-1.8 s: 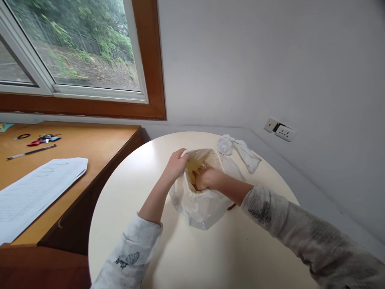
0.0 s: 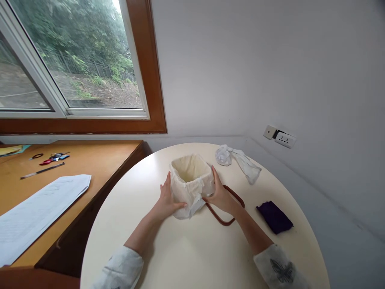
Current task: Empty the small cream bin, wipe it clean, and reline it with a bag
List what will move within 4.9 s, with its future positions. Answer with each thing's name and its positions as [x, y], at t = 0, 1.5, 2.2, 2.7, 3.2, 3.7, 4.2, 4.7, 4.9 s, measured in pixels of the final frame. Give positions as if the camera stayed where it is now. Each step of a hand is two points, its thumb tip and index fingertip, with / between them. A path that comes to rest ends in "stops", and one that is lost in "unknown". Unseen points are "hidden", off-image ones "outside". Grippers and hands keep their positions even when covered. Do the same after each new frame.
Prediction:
small cream bin: [192, 183] [196, 186] [194, 181] [192, 186] [201, 196] stops
translucent white liner bag: [191, 195] [200, 200] [201, 193] [192, 200] [204, 214] stops
brown bin rim ring: [225, 205] [277, 198] [217, 142] [212, 148] [207, 140] [195, 159] [192, 146] [198, 160] [199, 164]
right hand: [203, 199]/[215, 166] [260, 206]/[262, 209] [206, 158]/[209, 160] [208, 160]/[209, 162] [213, 157]/[213, 158] [218, 162]/[214, 164] [224, 145]/[217, 140] [215, 174]/[210, 152] [215, 179]/[208, 159]

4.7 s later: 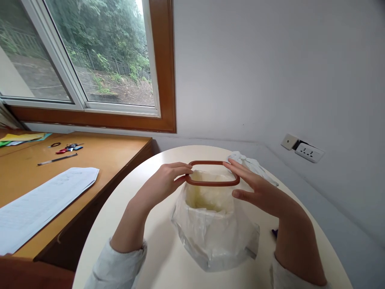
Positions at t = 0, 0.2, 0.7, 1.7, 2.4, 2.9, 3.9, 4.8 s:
brown bin rim ring: [212, 173] [213, 179] [210, 187] [208, 191] [209, 192] [211, 192] [211, 191] [202, 180]
left hand: [190, 178]/[197, 174] [191, 180]/[198, 178] [188, 188]/[196, 186] [189, 201]/[198, 178] [192, 205]/[198, 173] [194, 206]/[200, 174] [193, 207]/[198, 178] [201, 224]/[195, 190]
right hand: [231, 191]/[226, 162] [230, 198]/[223, 170] [231, 211]/[221, 176] unknown

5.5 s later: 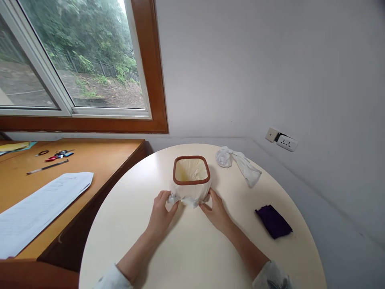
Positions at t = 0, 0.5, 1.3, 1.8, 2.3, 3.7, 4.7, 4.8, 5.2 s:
small cream bin: [192, 179] [192, 179] [192, 179] [188, 178] [192, 160] stops
translucent white liner bag: [191, 193] [188, 196] [186, 201] [188, 192] [192, 169] stops
brown bin rim ring: [191, 170] [191, 170] [191, 170] [188, 168] [192, 151] stops
purple cloth: [274, 221] [274, 221] [274, 221] [274, 221] [274, 221] [274, 221] [269, 216] [269, 216] [243, 221]
left hand: [177, 201]/[175, 197] [170, 209]/[172, 211] [163, 219]/[171, 215] unknown
right hand: [203, 204]/[204, 190] [205, 207]/[205, 205] [221, 214]/[213, 212] [196, 199]/[197, 183] [196, 179]/[198, 169] [211, 196]/[212, 180] [267, 231]/[268, 219] [266, 231]/[266, 219] [241, 239]/[239, 222]

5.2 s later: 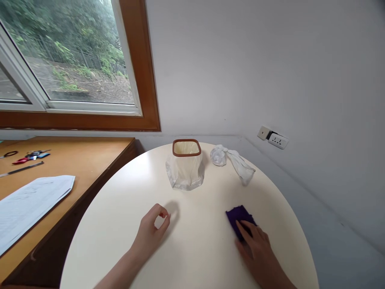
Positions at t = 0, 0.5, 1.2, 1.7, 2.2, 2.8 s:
purple cloth: [241, 222] [211, 199] [225, 190] [226, 191] stops
left hand: [168, 216]/[165, 220] [164, 215]/[160, 221] [164, 212]/[161, 217] [168, 213]/[170, 211] [179, 244]/[183, 214] [179, 242]/[183, 213]
right hand: [238, 239]/[236, 222] [208, 212]/[207, 199] [226, 199]/[223, 191] [225, 201]/[222, 189] [209, 239]/[204, 214] unknown

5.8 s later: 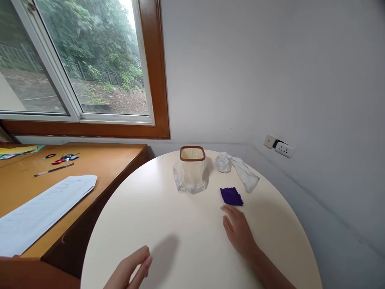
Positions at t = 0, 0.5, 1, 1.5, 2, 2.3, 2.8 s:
small cream bin: [192, 168] [192, 168] [192, 168] [192, 168] [191, 168] [189, 178] [189, 183]
translucent white liner bag: [191, 177] [191, 177] [191, 177] [191, 177] [190, 178] [190, 190] [188, 196]
brown bin rim ring: [192, 153] [192, 153] [192, 153] [192, 153] [191, 153] [188, 162] [189, 165]
purple cloth: [232, 196] [232, 194] [234, 195] [179, 198] [165, 181] [166, 178] [161, 195]
right hand: [226, 216]/[222, 209] [245, 198]/[245, 189] [250, 196]/[248, 187] [231, 189]/[227, 183] [193, 161]/[193, 162] [191, 170]/[192, 172] [191, 176]/[194, 177]

